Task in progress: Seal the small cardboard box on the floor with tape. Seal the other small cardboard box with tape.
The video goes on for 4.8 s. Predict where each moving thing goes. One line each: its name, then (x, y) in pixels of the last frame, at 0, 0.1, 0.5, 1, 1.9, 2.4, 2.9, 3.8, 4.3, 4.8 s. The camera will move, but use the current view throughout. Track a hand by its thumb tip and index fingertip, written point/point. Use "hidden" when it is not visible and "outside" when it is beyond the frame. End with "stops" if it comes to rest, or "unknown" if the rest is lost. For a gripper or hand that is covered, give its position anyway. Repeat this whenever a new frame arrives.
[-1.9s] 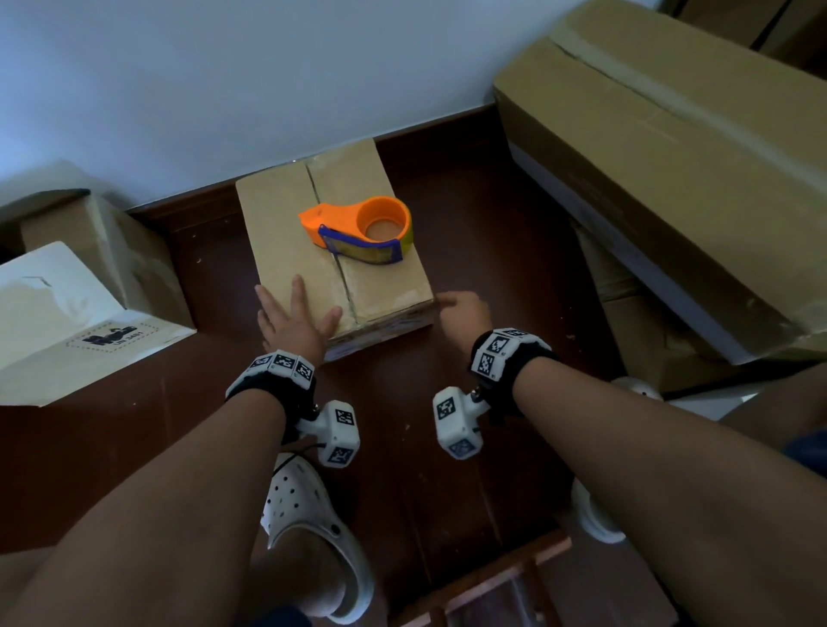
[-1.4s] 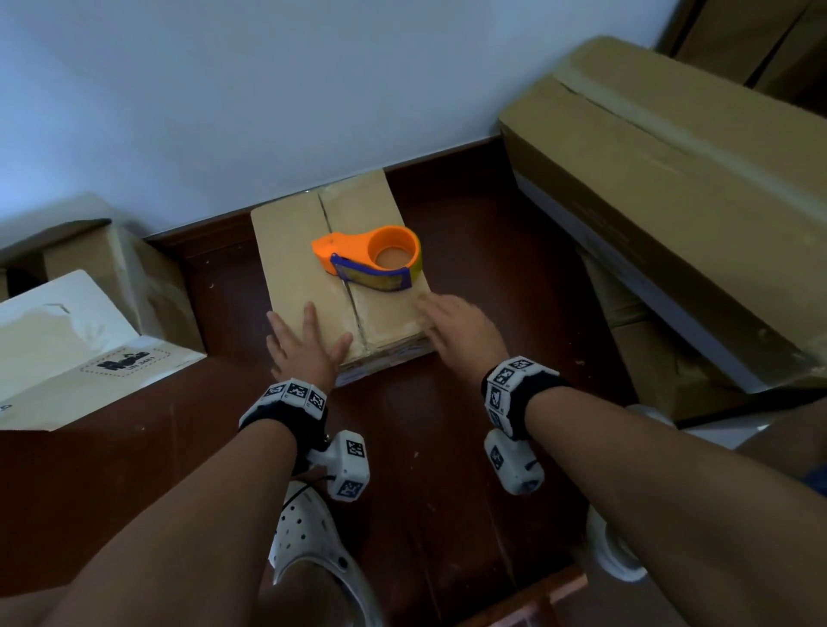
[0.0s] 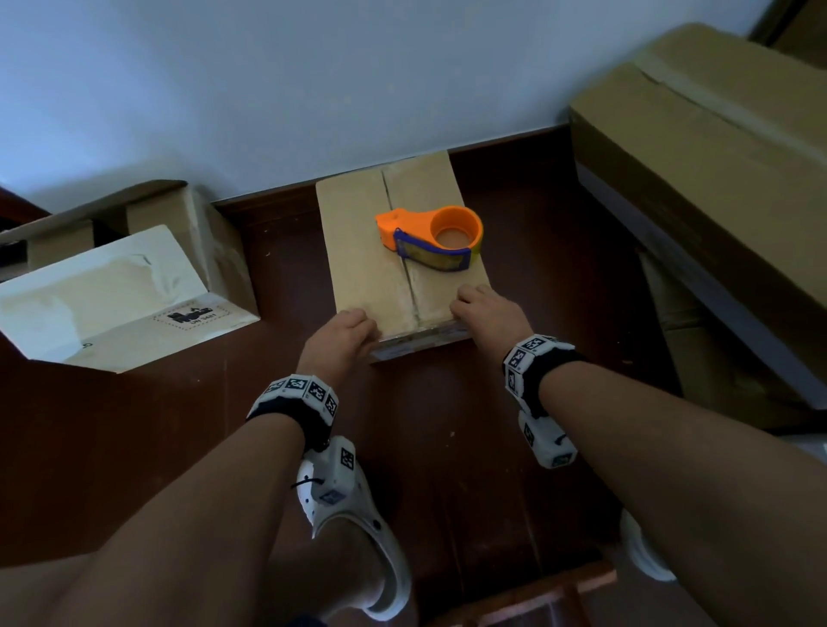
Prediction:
orange tape dispenser: (434, 237) (434, 237) (434, 237) (427, 233) (434, 233) (489, 240) (589, 216) (355, 238) (408, 241) (524, 243)
small brown cardboard box: (401, 256) (400, 256) (401, 259) (401, 258) (403, 257) (445, 238) (557, 223) (565, 212) stops
small cardboard box with whitish patchy flaps: (136, 275) (136, 275) (136, 275) (136, 275) (136, 275) (136, 275) (136, 275) (81, 282) (237, 333) (381, 368)
left hand: (376, 347)/(372, 342) (376, 343)/(372, 343) (355, 338)/(341, 334) (331, 318)/(333, 356) (355, 347)/(337, 322) (370, 319)/(408, 265) (507, 296)/(531, 261) (147, 257)/(137, 246) (334, 300)/(328, 295) (421, 333)/(443, 287)
right hand: (472, 319)/(460, 315) (473, 318)/(460, 315) (467, 324)/(464, 322) (442, 254)/(442, 231) (461, 270)/(445, 242) (478, 270)/(496, 265) (571, 246)/(589, 249) (340, 267)/(358, 275) (388, 275)/(408, 286) (498, 293)/(524, 290)

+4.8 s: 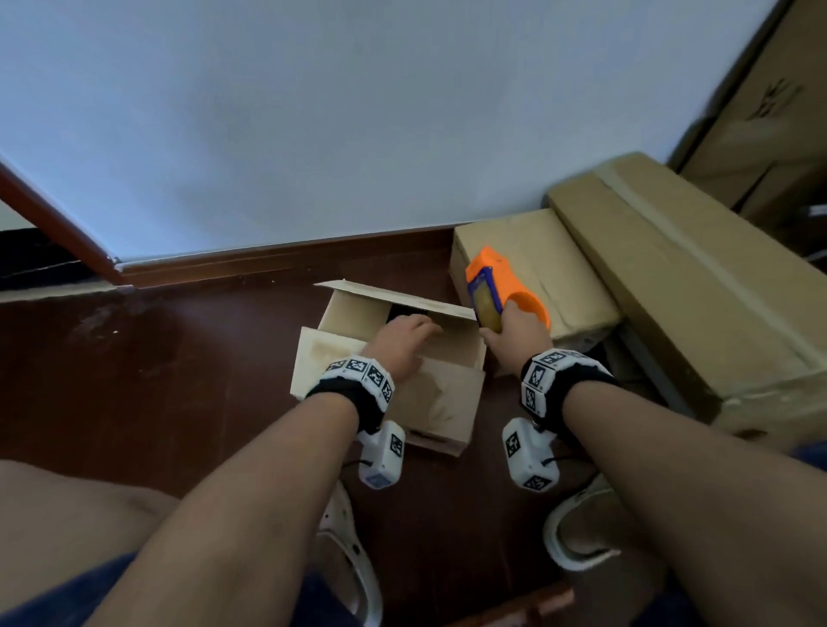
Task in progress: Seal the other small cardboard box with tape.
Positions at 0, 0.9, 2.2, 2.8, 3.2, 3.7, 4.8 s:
orange tape dispenser: (503, 292) (480, 282) (434, 316) (412, 299) (397, 287) (402, 294) (401, 348)
small cardboard box with whitish patchy flaps: (394, 366) (398, 362) (411, 369) stops
left hand: (419, 358)/(439, 323) (377, 358)/(433, 324) (372, 373)/(365, 351) (386, 436)/(379, 354) stops
right hand: (482, 326)/(502, 325) (470, 323)/(487, 308) (428, 353)/(440, 336) (407, 332)/(417, 322) (396, 312)/(403, 308) (402, 323)/(407, 312) (386, 338)/(414, 345)

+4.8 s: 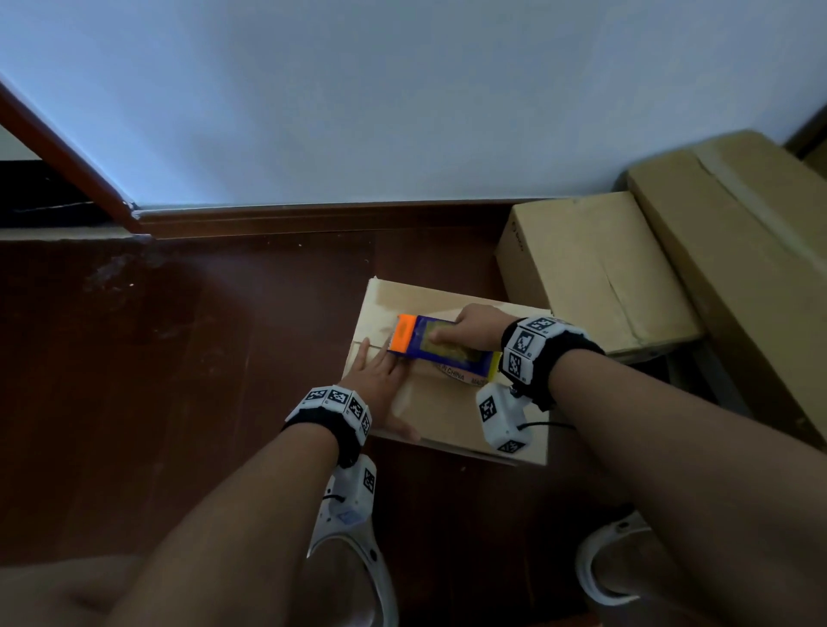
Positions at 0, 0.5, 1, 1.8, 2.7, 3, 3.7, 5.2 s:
orange tape dispenser: (445, 345) (424, 333) (430, 347) (429, 347) (410, 350) stops
left hand: (420, 437)/(413, 346) (421, 437)/(414, 346) (421, 424)/(418, 350) (390, 323)/(393, 342) (357, 318)/(366, 333) (337, 314)/(349, 329) (322, 329)/(336, 338) (355, 344)/(353, 345)
right hand: (429, 333)/(458, 342) (413, 302)/(442, 333) (418, 325)/(443, 340) (417, 325)/(444, 342) (394, 335)/(431, 344) (393, 335)/(430, 343) (395, 338)/(442, 350) (391, 334)/(432, 347)

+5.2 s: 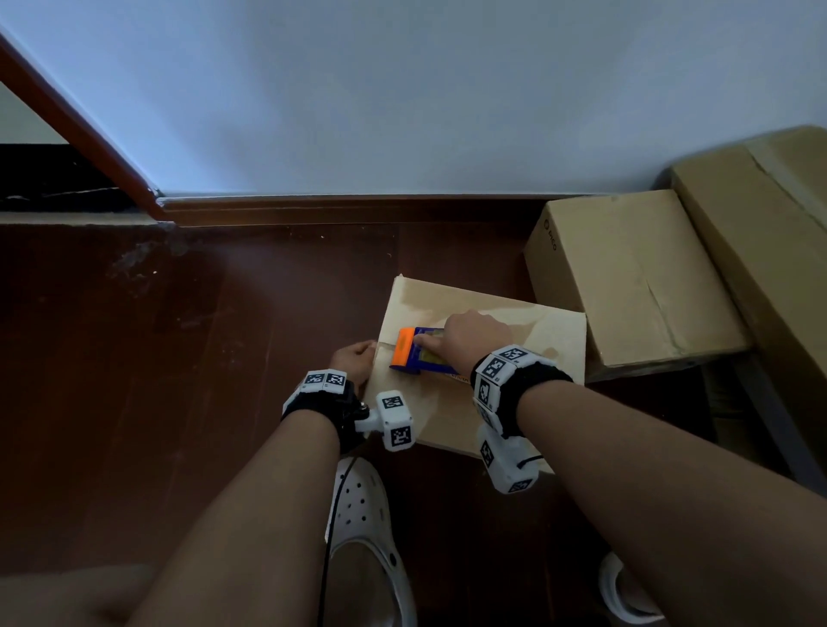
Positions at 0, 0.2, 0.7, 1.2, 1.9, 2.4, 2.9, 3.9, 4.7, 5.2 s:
orange tape dispenser: (437, 352) (437, 352) (434, 352) (422, 346) (433, 342) (433, 342) (433, 342) (433, 342) (407, 332) (464, 370)
small cardboard box with whitish patchy flaps: (478, 370) (478, 371) (476, 371) (462, 379) (466, 385) (465, 384) (466, 381) (430, 373) stops
left hand: (378, 342)/(376, 342) (357, 348)/(341, 331) (393, 351)/(392, 346) (370, 350)/(362, 327) (386, 426)/(377, 345) (387, 429)/(375, 326) (393, 425)/(385, 328) (344, 402)/(364, 307) (346, 406)/(367, 307) (342, 406)/(362, 300)
right hand: (419, 335)/(461, 350) (419, 335)/(461, 352) (416, 335)/(459, 351) (415, 325)/(435, 323) (471, 343)/(480, 290) (490, 356)/(481, 308) (490, 349)/(479, 316) (466, 302)/(477, 303) (394, 303)/(422, 327) (448, 353)/(490, 376)

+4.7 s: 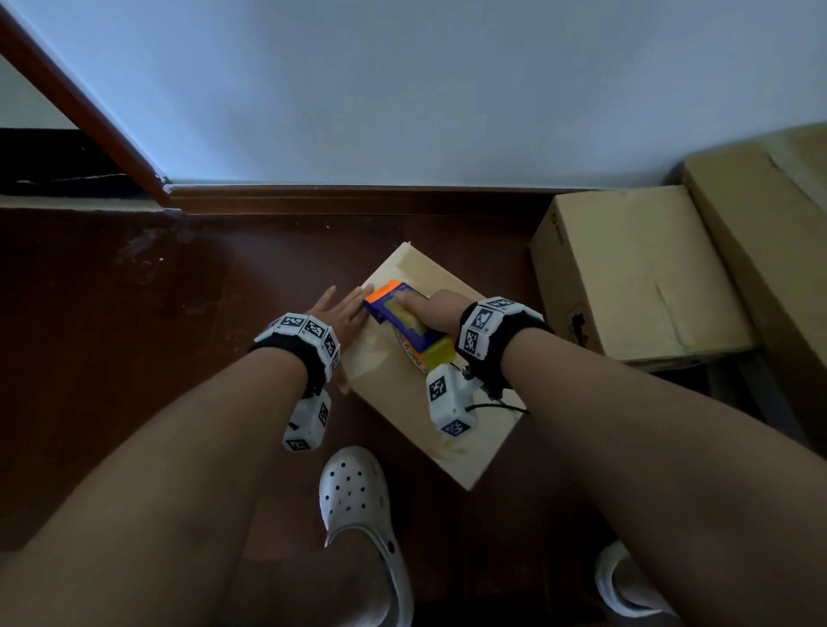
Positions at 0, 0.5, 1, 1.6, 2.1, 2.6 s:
orange tape dispenser: (411, 323) (467, 363) (524, 404) (520, 404) (516, 406) (451, 351)
small cardboard box with whitish patchy flaps: (433, 363) (432, 359) (440, 358) (441, 360) (431, 360) (387, 312)
left hand: (349, 395)/(372, 297) (345, 394)/(367, 290) (351, 392)/(370, 292) (348, 392)/(376, 296) (410, 448)/(458, 365) (357, 388)/(407, 315)
right hand: (399, 293)/(426, 319) (451, 344)/(493, 368) (507, 388)/(555, 410) (512, 384)/(547, 412) (509, 385)/(543, 409) (445, 328)/(472, 353)

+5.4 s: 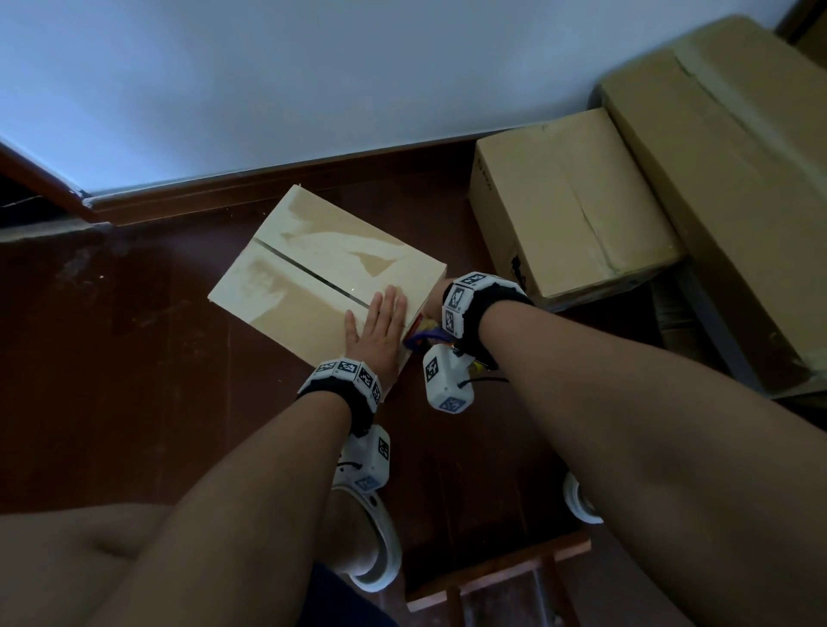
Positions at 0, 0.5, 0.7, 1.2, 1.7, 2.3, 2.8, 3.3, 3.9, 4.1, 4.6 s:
orange tape dispenser: hidden hidden (430, 334) (448, 343) (486, 366) (491, 373) (440, 348) (430, 379) (494, 291) (466, 250) (415, 262)
small cardboard box with whitish patchy flaps: (328, 287) (327, 288) (327, 288) (327, 288) (327, 287) (329, 286) (330, 284) (331, 279) (333, 277) (334, 277) (328, 268)
left hand: (403, 345)/(401, 296) (404, 343)/(400, 296) (402, 343)/(400, 296) (387, 347)/(396, 293) (394, 344)/(397, 294) (400, 349)/(398, 296) (395, 348)/(400, 295) (395, 346)/(403, 295) (376, 358)/(387, 299) (386, 329)/(368, 282) (388, 337)/(387, 291)

